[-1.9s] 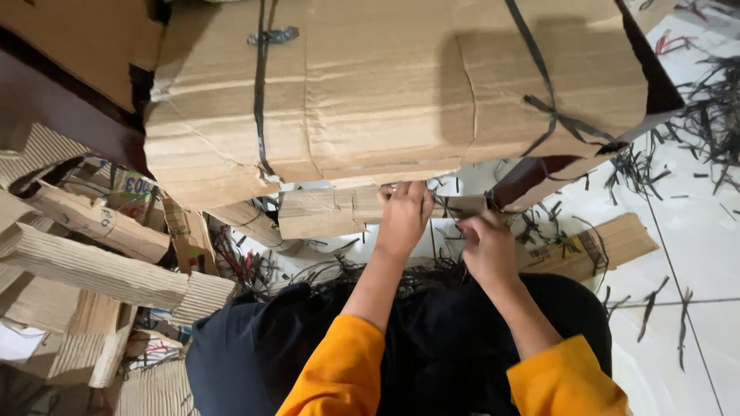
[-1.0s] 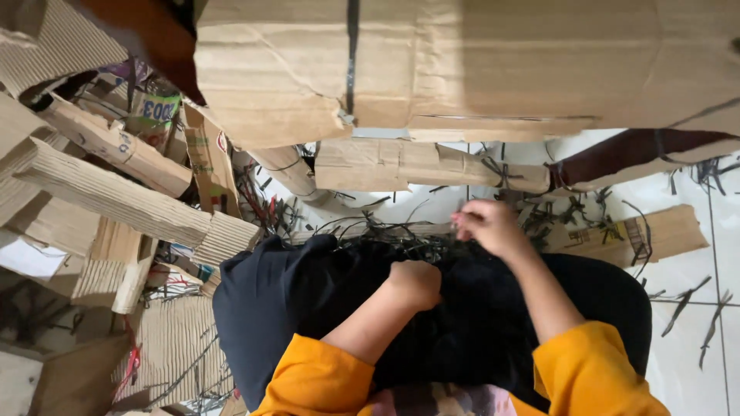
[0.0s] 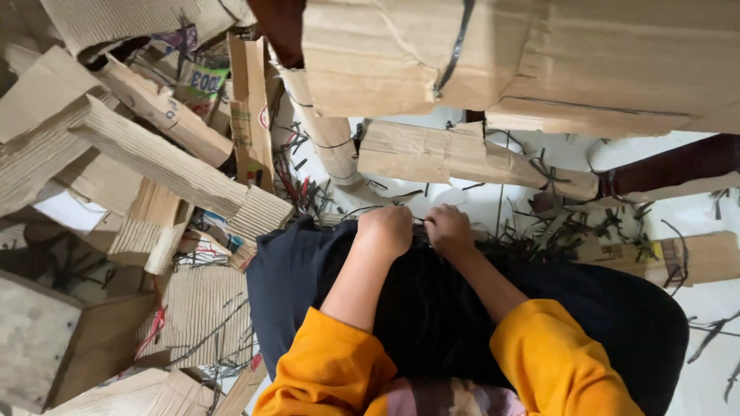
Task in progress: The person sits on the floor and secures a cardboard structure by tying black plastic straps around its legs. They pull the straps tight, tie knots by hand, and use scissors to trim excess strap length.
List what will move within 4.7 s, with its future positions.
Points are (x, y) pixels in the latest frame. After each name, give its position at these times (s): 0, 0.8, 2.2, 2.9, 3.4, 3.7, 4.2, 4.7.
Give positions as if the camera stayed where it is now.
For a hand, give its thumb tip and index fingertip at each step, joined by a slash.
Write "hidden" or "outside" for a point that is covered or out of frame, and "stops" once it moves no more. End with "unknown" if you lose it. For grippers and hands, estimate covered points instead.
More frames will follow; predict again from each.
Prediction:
black plastic strap: hidden (470, 245) hidden hidden (438, 147) (446, 161) (421, 187) (434, 196)
cardboard wrapping strip: (456, 157) (456, 157) (445, 154) (442, 156) (443, 159) (444, 159) (444, 166) (443, 166)
left hand: (402, 224)/(398, 233) (457, 233)/(465, 239) (438, 182)/(438, 148) (438, 187)/(437, 150) (438, 183)/(438, 150) (440, 180)/(433, 144) (430, 213)/(428, 200) (458, 198)/(424, 183)
right hand: (423, 224)/(427, 222) (482, 245)/(478, 216) (449, 156)/(446, 137) (455, 160)/(443, 154) (443, 167)/(443, 156) (437, 168)/(432, 139) (432, 169)/(439, 155) (421, 166)/(443, 159)

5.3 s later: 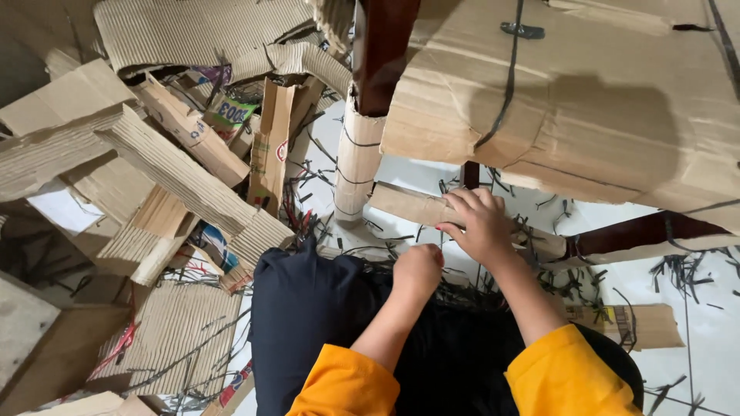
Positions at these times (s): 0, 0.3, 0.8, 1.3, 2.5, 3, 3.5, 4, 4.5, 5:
black plastic strap: (441, 239) (422, 229) (457, 201) (453, 214) (457, 202) (457, 206) (450, 199) (446, 203) (451, 210) (447, 209)
left hand: (435, 262)/(437, 263) (410, 253)/(416, 254) (443, 203)/(446, 208) (455, 216)/(460, 198) (450, 209)/(447, 209) (451, 211)/(447, 208) (443, 212)/(423, 172) (438, 206)/(426, 173) (450, 210)/(455, 211) (447, 233)/(443, 236)
right hand: (441, 228)/(444, 196) (444, 219)/(445, 196) (468, 217)/(462, 199) (467, 221)/(473, 223) (473, 194)/(468, 201) (460, 215)/(463, 213) (457, 200)/(454, 199) (457, 203)/(448, 203) (458, 212)/(448, 203) (460, 186)/(451, 186)

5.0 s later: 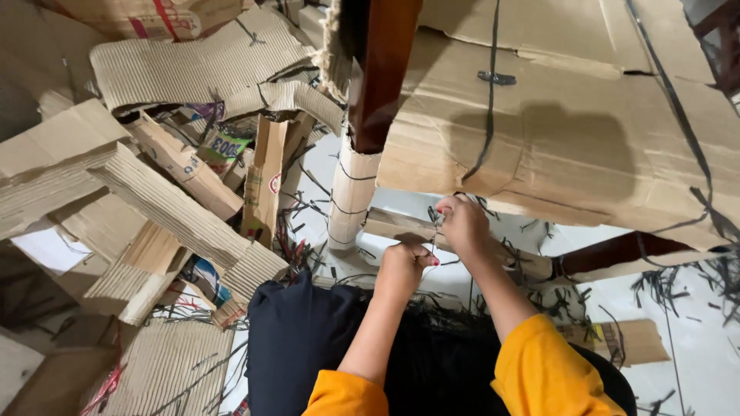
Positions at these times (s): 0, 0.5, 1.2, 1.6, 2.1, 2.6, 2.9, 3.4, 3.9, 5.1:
black plastic strap: (435, 233) (442, 231) (445, 230) (449, 226) (452, 226) (445, 223) (435, 225) (432, 228) (436, 236) (432, 227)
left hand: (436, 257)/(433, 260) (436, 246)/(433, 250) (438, 235)/(440, 229) (438, 238)/(438, 228) (441, 232)/(438, 230) (435, 233)/(434, 230) (428, 226)/(424, 217) (432, 243)/(421, 211) (446, 240)/(439, 230) (425, 272)/(420, 272)
right hand: (446, 211)/(438, 211) (458, 236)/(454, 236) (446, 233)/(443, 234) (464, 227)/(459, 227) (470, 228)/(467, 225) (440, 226)/(442, 211) (436, 231)/(439, 224) (436, 227)/(433, 223) (443, 234)/(437, 233) (456, 228)/(451, 229)

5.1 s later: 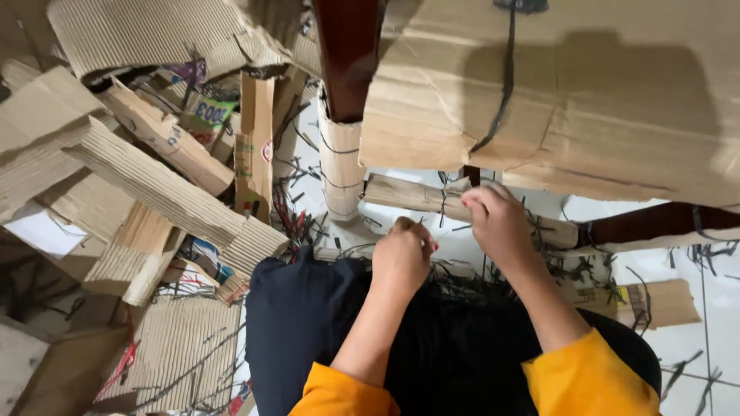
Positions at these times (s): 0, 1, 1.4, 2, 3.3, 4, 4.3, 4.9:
black plastic strap: hidden hidden hidden (446, 239) (419, 240) (389, 218) (389, 192) (383, 210)
left hand: (432, 247)/(426, 247) (438, 315)/(437, 325) (434, 321)/(435, 333) (438, 325)/(439, 332) (411, 227)/(412, 224) (392, 262)/(371, 217) (389, 228)/(389, 222) (391, 232)/(385, 229)
right hand: (467, 198)/(461, 198) (438, 270)/(439, 265) (452, 272)/(452, 264) (453, 253)/(449, 246) (419, 216)/(424, 206) (395, 190)/(398, 201) (392, 171)/(397, 180) (376, 191)/(382, 184)

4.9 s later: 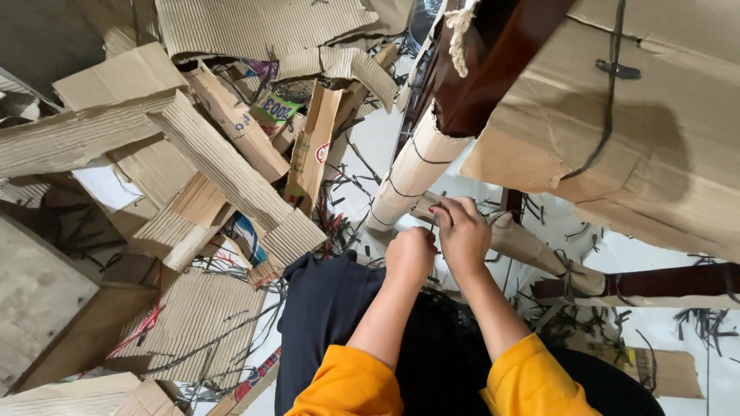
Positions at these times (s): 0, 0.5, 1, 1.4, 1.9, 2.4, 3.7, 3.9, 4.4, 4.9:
black plastic strap: (434, 225) (434, 233) (436, 233) (430, 241) (433, 237) (457, 234) (437, 222) (437, 217) (443, 219) (443, 222)
cardboard wrapping strip: (499, 233) (501, 235) (508, 239) (510, 237) (502, 232) (516, 241) stops
left hand: (435, 248)/(429, 245) (435, 269)/(424, 268) (433, 247)/(423, 246) (424, 260)/(417, 257) (422, 256)/(429, 262) (447, 225)/(456, 216) (435, 240)/(428, 237) (447, 243)/(441, 230) (450, 230)/(447, 223) (455, 241)/(447, 229)
right hand: (433, 207)/(440, 201) (428, 219)/(438, 202) (427, 218)/(438, 204) (449, 223)/(439, 210) (439, 218)/(435, 211) (465, 232)/(453, 231) (453, 221)/(448, 226) (449, 221)/(448, 224) (445, 217)/(455, 229) (444, 233)/(457, 235)

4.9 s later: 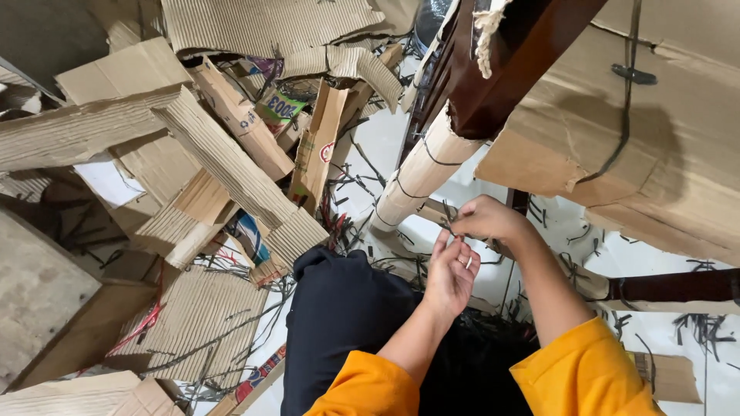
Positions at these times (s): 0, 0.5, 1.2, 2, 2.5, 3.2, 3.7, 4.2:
left hand: (460, 240)/(452, 229) (451, 236)/(450, 237) (437, 242)/(434, 244) (451, 242)/(463, 253) (457, 244)/(453, 258) (460, 218)/(462, 225) (447, 210)/(444, 212) (464, 224)/(442, 207)
right hand: (449, 232)/(462, 235) (448, 232)/(458, 231) (459, 227)/(456, 223) (460, 209)/(461, 207) (452, 190)/(452, 190) (462, 216)/(458, 215) (457, 214)/(454, 205) (463, 210)/(459, 204)

